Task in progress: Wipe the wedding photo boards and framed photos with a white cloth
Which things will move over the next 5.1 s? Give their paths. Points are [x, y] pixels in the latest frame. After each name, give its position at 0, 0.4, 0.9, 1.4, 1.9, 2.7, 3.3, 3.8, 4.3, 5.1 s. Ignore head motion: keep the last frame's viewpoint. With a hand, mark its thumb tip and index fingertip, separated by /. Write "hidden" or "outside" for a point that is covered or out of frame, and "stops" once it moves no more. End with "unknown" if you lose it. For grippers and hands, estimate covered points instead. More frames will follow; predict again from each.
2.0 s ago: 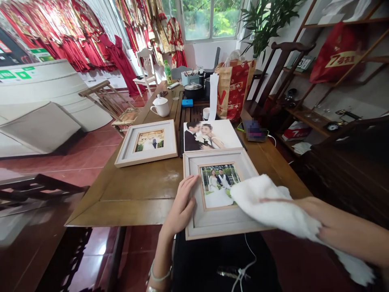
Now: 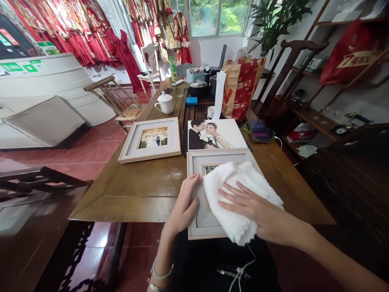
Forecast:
white cloth: [240, 199] [260, 197] [242, 173] [264, 227] [228, 206] [254, 164] [212, 157] [250, 155] [225, 219] [258, 165]
left hand: [196, 197]/[203, 177] [196, 197]/[203, 177] [198, 195]/[203, 176] [197, 193]/[202, 175] [192, 191]/[198, 173] [196, 199]/[202, 176] [196, 201]/[206, 183] [197, 197]/[206, 184] [191, 191]/[197, 173] [197, 199]/[203, 177]
right hand: [249, 219]/[215, 205] [280, 214]/[248, 203] [248, 194]/[219, 175] [281, 248]/[248, 233] [233, 235]/[203, 206] [257, 182]/[236, 165] [223, 171]/[200, 166] [257, 171]/[239, 159] [227, 247]/[197, 226] [255, 178]/[241, 167]

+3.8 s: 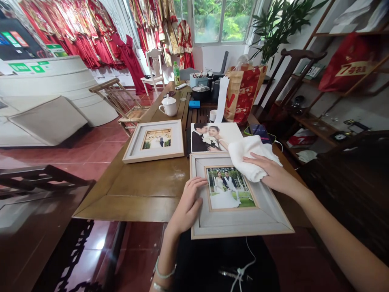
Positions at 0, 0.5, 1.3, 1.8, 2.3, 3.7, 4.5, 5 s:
white cloth: [253, 157] [228, 219] [260, 168] [263, 211] [248, 163] [258, 156] [259, 193] [254, 184]
left hand: [201, 197]/[210, 185] [195, 191]/[202, 173] [201, 199]/[207, 177] [200, 197]/[209, 181] [199, 200]/[211, 185] stops
right hand: [260, 174]/[241, 161] [230, 246]/[201, 225] [258, 180]/[244, 169] [270, 236]/[247, 216] [251, 176]/[238, 166] [251, 170]/[236, 151] [265, 214]/[240, 194] [261, 205]/[231, 184]

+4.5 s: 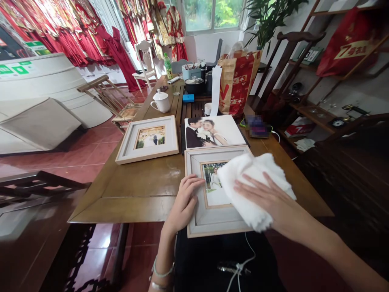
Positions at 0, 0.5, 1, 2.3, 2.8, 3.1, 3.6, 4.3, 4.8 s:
white cloth: [255, 187] [250, 178] [289, 200] [266, 178] [243, 168] [231, 215] [263, 211] [207, 157] [252, 156]
left hand: [195, 195]/[208, 183] [195, 196]/[208, 183] [195, 195]/[208, 183] [195, 195]/[208, 184] [196, 194]/[206, 182] [194, 190]/[201, 176] [198, 194]/[206, 179] [196, 197]/[209, 190] [196, 194]/[208, 187]
right hand: [262, 208]/[236, 189] [258, 199]/[227, 180] [287, 211]/[265, 199] [270, 186]/[248, 177] [249, 188]/[219, 170] [241, 252]/[197, 219] [273, 224]/[242, 220] [216, 171]/[195, 174] [258, 176]/[242, 159]

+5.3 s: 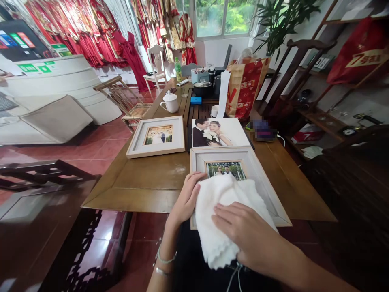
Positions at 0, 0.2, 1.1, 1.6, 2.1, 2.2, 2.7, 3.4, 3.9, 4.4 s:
white cloth: [230, 217] [240, 225] [245, 198] [261, 169] [255, 155] [255, 163] [259, 175] [269, 197] [260, 168] [265, 169]
right hand: [241, 241]/[215, 227] [262, 246]/[226, 237] [255, 225]/[227, 213] [262, 182]/[252, 180] [247, 167]/[241, 166] [251, 180]/[241, 176] [263, 189]/[249, 173] [279, 220]/[244, 194] [265, 185]/[247, 167] [264, 187]/[247, 168]

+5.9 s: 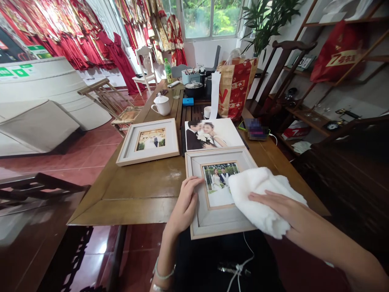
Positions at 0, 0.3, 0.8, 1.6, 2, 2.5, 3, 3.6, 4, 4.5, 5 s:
white cloth: [265, 199] [247, 162] [211, 159] [227, 156] [210, 159] [229, 204] [253, 171] [229, 219] [248, 180] [250, 232] [247, 152]
left hand: [195, 193]/[206, 182] [196, 193]/[206, 183] [196, 192]/[206, 184] [195, 192]/[206, 184] [194, 192]/[204, 185] [192, 189]/[198, 187] [194, 192]/[203, 184] [192, 190]/[197, 173] [195, 191]/[199, 173] stops
right hand: [277, 216]/[250, 197] [253, 178]/[234, 162] [219, 174]/[198, 167] [229, 168]/[211, 159] [217, 174]/[198, 167] [236, 229]/[206, 211] [261, 188]/[241, 174] [236, 249]/[201, 215] [250, 202]/[227, 178] [275, 260]/[230, 242] [251, 169]/[235, 153]

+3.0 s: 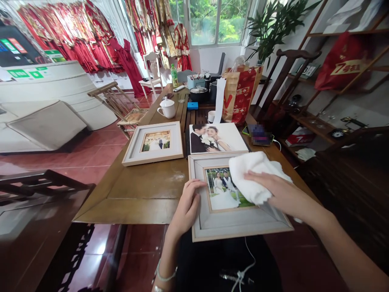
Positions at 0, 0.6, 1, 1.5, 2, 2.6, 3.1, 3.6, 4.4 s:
white cloth: [257, 175] [232, 223] [252, 184] [253, 237] [251, 157] [237, 228] [262, 173] [226, 188] [225, 168]
left hand: [198, 194]/[207, 187] [196, 192]/[201, 176] [199, 193]/[203, 176] [199, 193]/[204, 176] [200, 195]/[205, 177] [196, 192]/[196, 173] [199, 194]/[201, 174] stops
right hand: [265, 193]/[244, 178] [239, 253]/[204, 217] [253, 207]/[230, 182] [279, 266]/[233, 246] [255, 173]/[239, 158] [260, 257]/[212, 230] [275, 191]/[251, 174] [229, 209]/[203, 184] [231, 185]/[209, 169]

